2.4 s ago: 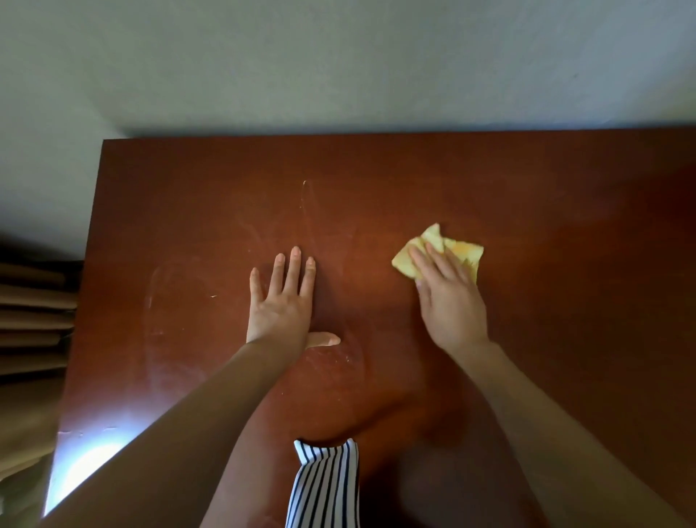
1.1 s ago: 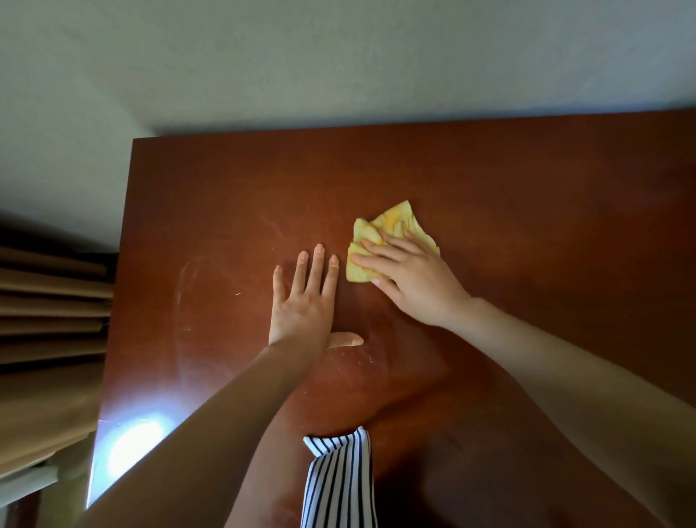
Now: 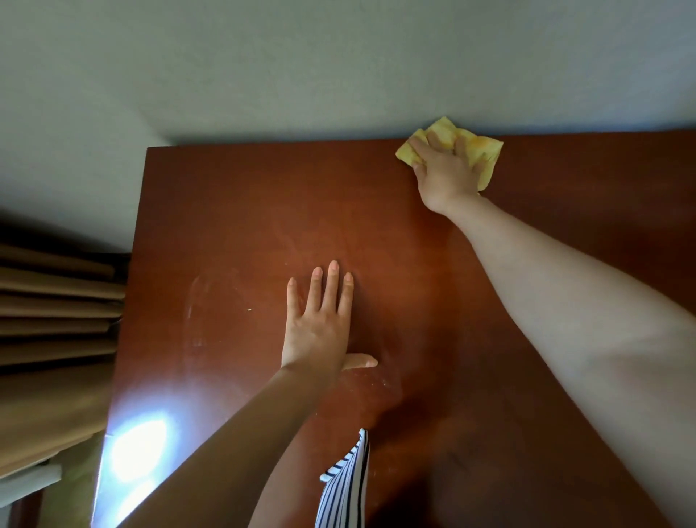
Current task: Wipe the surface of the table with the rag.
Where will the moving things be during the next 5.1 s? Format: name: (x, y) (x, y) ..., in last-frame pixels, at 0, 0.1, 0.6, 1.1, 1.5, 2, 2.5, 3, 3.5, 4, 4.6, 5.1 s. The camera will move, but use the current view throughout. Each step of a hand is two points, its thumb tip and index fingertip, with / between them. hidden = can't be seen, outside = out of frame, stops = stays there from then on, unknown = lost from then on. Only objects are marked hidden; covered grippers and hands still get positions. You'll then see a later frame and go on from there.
yellow rag: (450, 150) (431, 151) (390, 246) (402, 402) (436, 433) (431, 284) (383, 361) (437, 456) (501, 356) (403, 355) (423, 488) (476, 357)
left hand: (381, 352)/(345, 267) (381, 351)/(345, 266) (352, 338)/(333, 274) (346, 451)/(324, 348) stops
right hand: (417, 161)/(412, 137) (401, 168)/(390, 143) (367, 274)/(346, 249) (372, 432)/(360, 396) (416, 471)/(407, 428) (405, 295)/(397, 264) (364, 391)/(340, 356) (423, 489)/(406, 454) (492, 376)/(489, 339) (375, 367)/(371, 341) outside/(399, 510) (470, 378)/(468, 351)

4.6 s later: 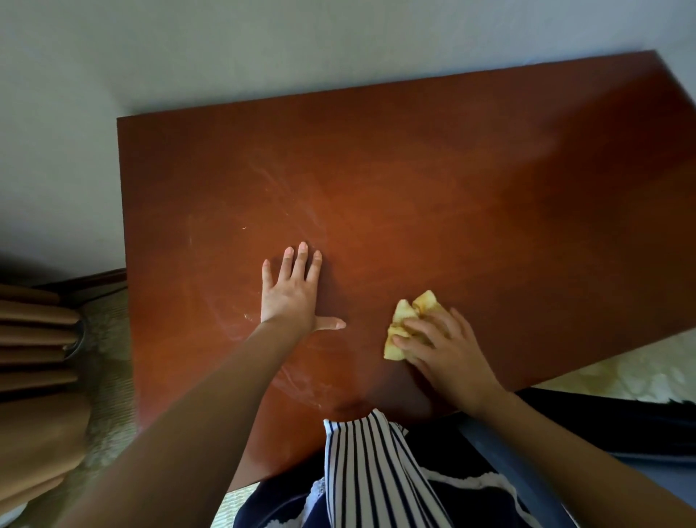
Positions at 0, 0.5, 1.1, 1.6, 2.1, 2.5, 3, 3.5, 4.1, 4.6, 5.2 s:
yellow rag: (413, 323) (427, 225) (366, 248) (392, 338) (427, 239) (395, 216) (340, 326) (407, 362) (346, 307) (286, 408) (383, 311)
left hand: (348, 319)/(314, 245) (348, 319)/(314, 244) (343, 325)/(314, 245) (325, 338)/(314, 248) (329, 337)/(314, 246) (329, 334)/(314, 245) (293, 356)/(270, 311) (236, 374)/(221, 332) (228, 373)/(214, 332) (218, 377)/(205, 339) (219, 378)/(210, 339)
right hand: (412, 365)/(400, 343) (427, 241)/(421, 225) (358, 264)/(350, 244) (396, 376)/(384, 349) (427, 250)/(417, 234) (394, 225)/(384, 211) (338, 346)/(323, 326) (411, 387)/(401, 364) (339, 320)/(340, 291) (305, 430)/(275, 416) (385, 318)/(381, 295)

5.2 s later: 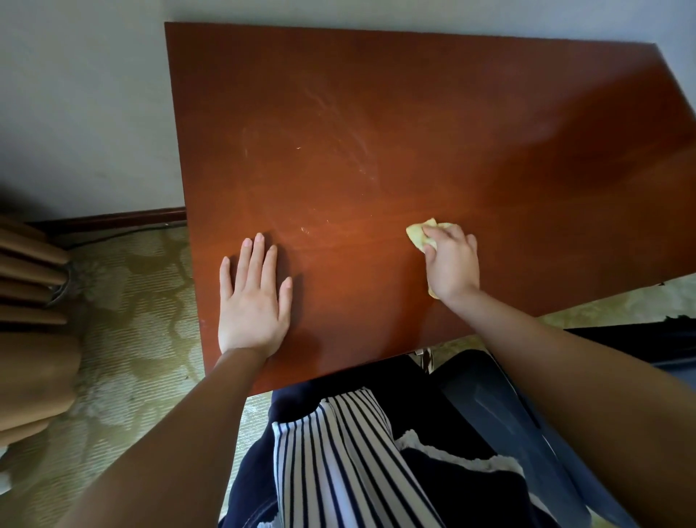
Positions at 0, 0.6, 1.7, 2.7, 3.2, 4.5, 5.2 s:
yellow rag: (430, 236) (334, 292) (378, 186) (386, 199) (320, 174) (335, 119) (369, 238)
left hand: (285, 275)/(267, 246) (284, 274)/(264, 245) (282, 272)/(259, 237) (275, 272)/(242, 241) (273, 278)/(244, 243) (276, 272)/(241, 239) (284, 255)/(253, 224)
right hand: (432, 242)/(427, 222) (344, 316)/(320, 298) (384, 198)/(365, 178) (401, 215)/(377, 204) (327, 187)/(305, 168) (339, 127)/(325, 111) (387, 244)/(365, 245)

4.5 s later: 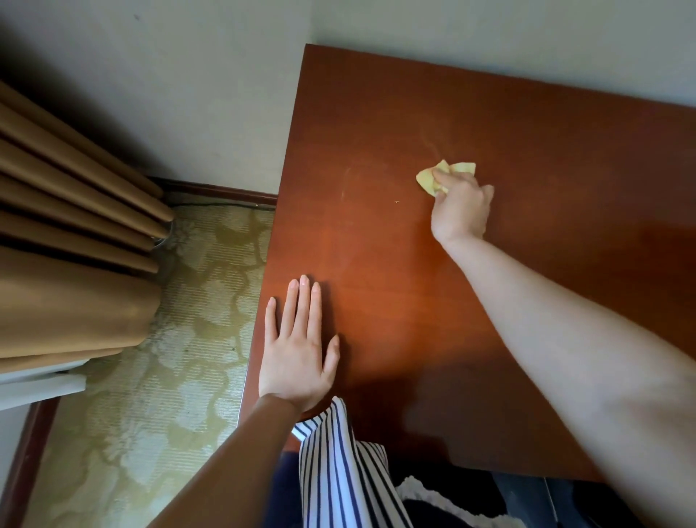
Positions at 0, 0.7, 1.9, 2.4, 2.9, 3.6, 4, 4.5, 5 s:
yellow rag: (446, 179) (441, 321) (442, 161) (524, 151) (463, 111) (526, 133) (498, 71) (459, 177) (496, 122)
left hand: (333, 332)/(311, 285) (347, 318)/(327, 275) (431, 234)/(416, 194) (430, 234)/(415, 196) (427, 236)/(414, 197) (430, 235)/(416, 199) (428, 236)/(414, 201) (430, 234)/(415, 197) (430, 233)/(418, 193)
right hand: (447, 188)/(437, 167) (460, 332)/(434, 329) (442, 181)/(427, 162) (534, 174)/(522, 151) (466, 124)/(447, 102) (532, 151)/(522, 132) (504, 81)/(489, 63) (458, 200)/(443, 180) (505, 142)/(493, 122)

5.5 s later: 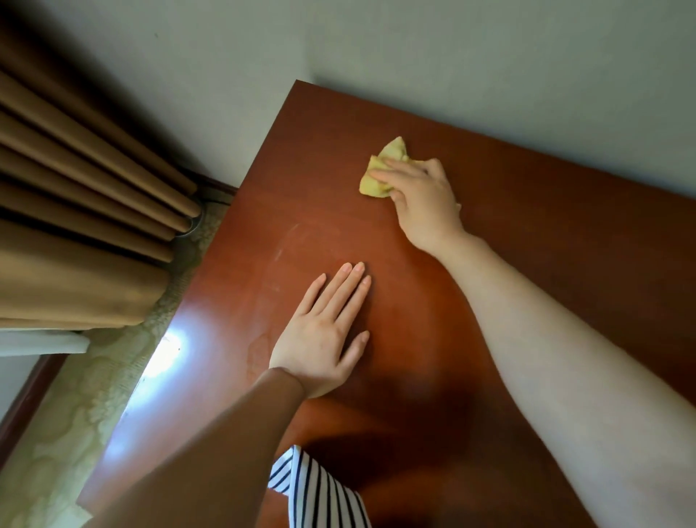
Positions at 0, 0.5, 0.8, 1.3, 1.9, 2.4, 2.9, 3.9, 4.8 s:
yellow rag: (386, 169) (389, 258) (354, 323) (218, 400) (297, 242) (298, 234) (229, 386) (323, 217) (195, 492)
left hand: (366, 328)/(366, 274) (364, 340)/(365, 290) (273, 371)/(262, 269) (169, 393)/(220, 275) (170, 399)/(206, 276) (174, 395)/(213, 273) (169, 396)/(215, 275) (171, 396)/(213, 273) (120, 473)/(166, 345)
right hand: (395, 187)/(369, 167) (397, 280)/(370, 249) (353, 349)/(342, 308) (216, 430)/(194, 394) (311, 263)/(284, 237) (297, 253)/(279, 223) (207, 419)/(197, 392) (309, 225)/(308, 204) (191, 527)/(183, 479)

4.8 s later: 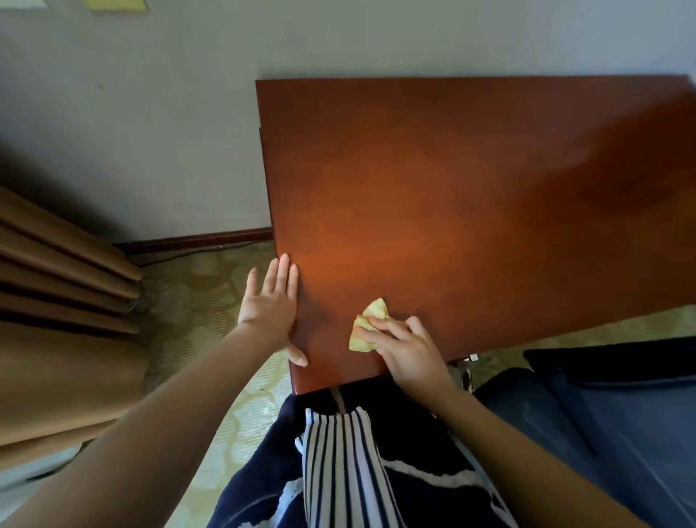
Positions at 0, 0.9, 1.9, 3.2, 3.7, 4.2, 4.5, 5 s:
yellow rag: (371, 326) (336, 287) (524, 297) (292, 299) (273, 166) (333, 116) (405, 143) (310, 134)
left hand: (309, 362)/(290, 260) (296, 378)/(287, 274) (304, 381)/(294, 276) (174, 303)/(188, 252) (230, 181)/(235, 145) (271, 152)/(287, 96) (275, 153)/(303, 93) (274, 152)/(303, 89)
right hand: (383, 345)/(357, 326) (342, 303)/(324, 276) (517, 307)/(519, 288) (292, 324)/(279, 301) (274, 182)/(265, 169) (329, 130)/(325, 116) (400, 149)/(407, 137) (299, 148)/(298, 129)

